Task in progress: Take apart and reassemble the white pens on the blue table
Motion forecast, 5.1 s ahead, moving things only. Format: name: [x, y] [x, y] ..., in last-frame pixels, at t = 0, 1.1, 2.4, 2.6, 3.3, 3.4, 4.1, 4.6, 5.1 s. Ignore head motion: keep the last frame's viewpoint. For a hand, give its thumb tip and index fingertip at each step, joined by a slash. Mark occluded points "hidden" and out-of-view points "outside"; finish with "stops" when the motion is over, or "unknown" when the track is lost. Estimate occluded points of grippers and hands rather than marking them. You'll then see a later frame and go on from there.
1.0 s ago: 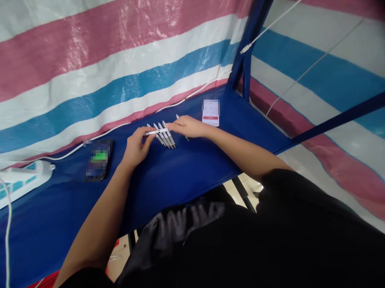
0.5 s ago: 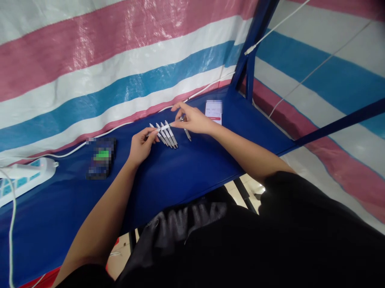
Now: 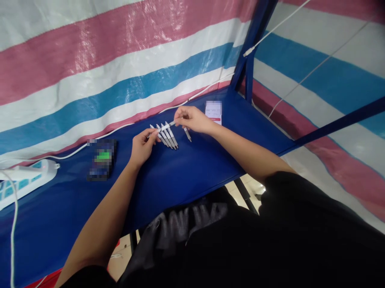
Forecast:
right hand: [173, 120]/[177, 120] [168, 110]/[173, 102] [178, 102]/[188, 96] [180, 100]/[189, 94] [172, 115]/[177, 107] [172, 116]/[177, 108] [172, 118]/[183, 123] [172, 115]/[182, 123] [172, 128]/[180, 124]

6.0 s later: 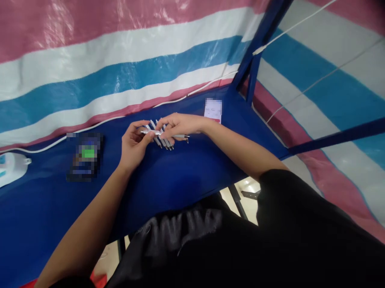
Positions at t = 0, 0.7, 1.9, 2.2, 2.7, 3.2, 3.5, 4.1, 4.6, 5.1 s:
white pen with grey grip: [164, 134] [171, 122] [173, 121] [172, 119] [171, 121] [171, 120] [172, 119] [172, 122] [177, 122] [175, 122]
left hand: [155, 132]/[149, 124] [147, 124]/[150, 127] [155, 131]/[156, 133] [156, 132]/[157, 134] [156, 133]/[157, 134] [158, 128]/[159, 129] [162, 129]/[163, 128] [166, 133]/[166, 128] [166, 133]/[167, 127] [163, 131]/[166, 127]
right hand: [158, 140]/[156, 136] [161, 124]/[153, 110] [168, 117]/[162, 102] [166, 115]/[160, 101] [166, 118]/[160, 103] [168, 119]/[161, 102] stops

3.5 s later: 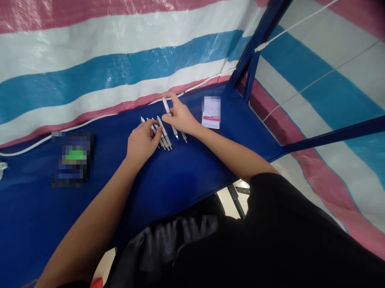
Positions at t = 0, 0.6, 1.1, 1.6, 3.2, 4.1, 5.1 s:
white pen with grey grip: [170, 118] [170, 120] [175, 121] [173, 121] [171, 119] [177, 119] [177, 131]
white pen with grey grip: [165, 133] [165, 133] [165, 133] [165, 133] [165, 133] [166, 128] [151, 133]
left hand: [160, 128]/[160, 127] [164, 132]/[163, 127] [164, 132]/[164, 126] [161, 130]/[163, 126] [136, 122]/[156, 154] [168, 120]/[162, 124] [150, 121]/[146, 127]
right hand: [166, 118]/[159, 99] [166, 122]/[157, 103] [169, 120]/[160, 103] [167, 120]/[158, 100] [164, 113]/[162, 99] [171, 111]/[167, 96] [165, 120]/[165, 119]

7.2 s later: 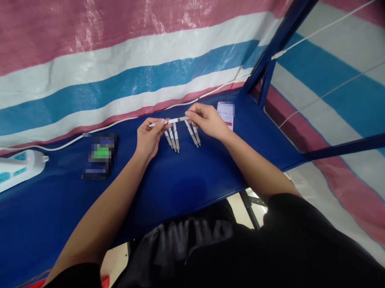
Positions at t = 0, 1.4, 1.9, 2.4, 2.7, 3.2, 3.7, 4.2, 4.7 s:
white pen with grey grip: [173, 121] [178, 120] [178, 121] [179, 121] [179, 122] [181, 122] [181, 126] stops
left hand: [166, 118]/[161, 123] [174, 126]/[173, 126] [175, 126]/[174, 126] [175, 126]/[174, 126] [174, 127]/[174, 126] [175, 128]/[175, 127] [177, 130]/[178, 128] stops
right hand: [181, 110]/[189, 117] [186, 96]/[192, 88] [190, 95]/[195, 91] [194, 98]/[195, 90] [194, 100]/[196, 99] [193, 110]/[196, 106] [188, 114]/[187, 114] [188, 113]/[197, 121] [188, 124]/[196, 123]

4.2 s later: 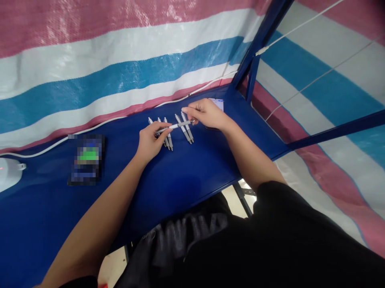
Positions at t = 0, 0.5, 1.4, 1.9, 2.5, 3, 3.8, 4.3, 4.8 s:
white pen with grey grip: [175, 126] [173, 124] [167, 117] [180, 133] [182, 127] [179, 122] [180, 122] [180, 119] [181, 122]
left hand: [170, 128]/[171, 126] [169, 128]/[169, 126] [159, 111]/[160, 114] [182, 122]/[173, 119] [160, 115]/[161, 114] [167, 127]/[165, 127] [173, 133]/[169, 130] [171, 129]/[167, 131] [168, 126]/[164, 132]
right hand: [179, 109]/[188, 117] [179, 121]/[187, 119] [178, 116]/[186, 124] [173, 133]/[165, 113] [176, 117]/[171, 107] [177, 114]/[171, 100] [176, 114]/[169, 100] [178, 112]/[173, 96] [176, 115]/[170, 104]

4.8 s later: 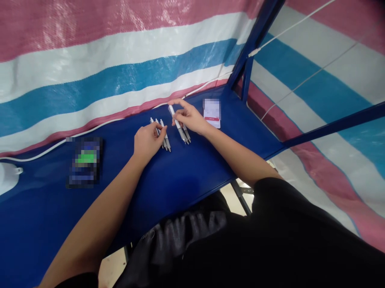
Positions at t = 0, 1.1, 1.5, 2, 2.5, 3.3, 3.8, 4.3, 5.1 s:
white pen with grey grip: [166, 136] [167, 135] [167, 134] [164, 130] [159, 126] [160, 126] stops
left hand: [165, 127]/[161, 133] [171, 134]/[166, 138] [171, 133]/[166, 138] [166, 130]/[162, 136] [160, 124]/[159, 130] [160, 124]/[159, 131] [164, 126]/[160, 133] stops
right hand: [173, 116]/[167, 105] [172, 114]/[170, 108] [171, 116]/[169, 108] [171, 116]/[168, 109] [168, 117]/[165, 111] [167, 115]/[166, 110] [165, 113]/[165, 110] [167, 110]/[166, 104] [167, 114]/[162, 109]

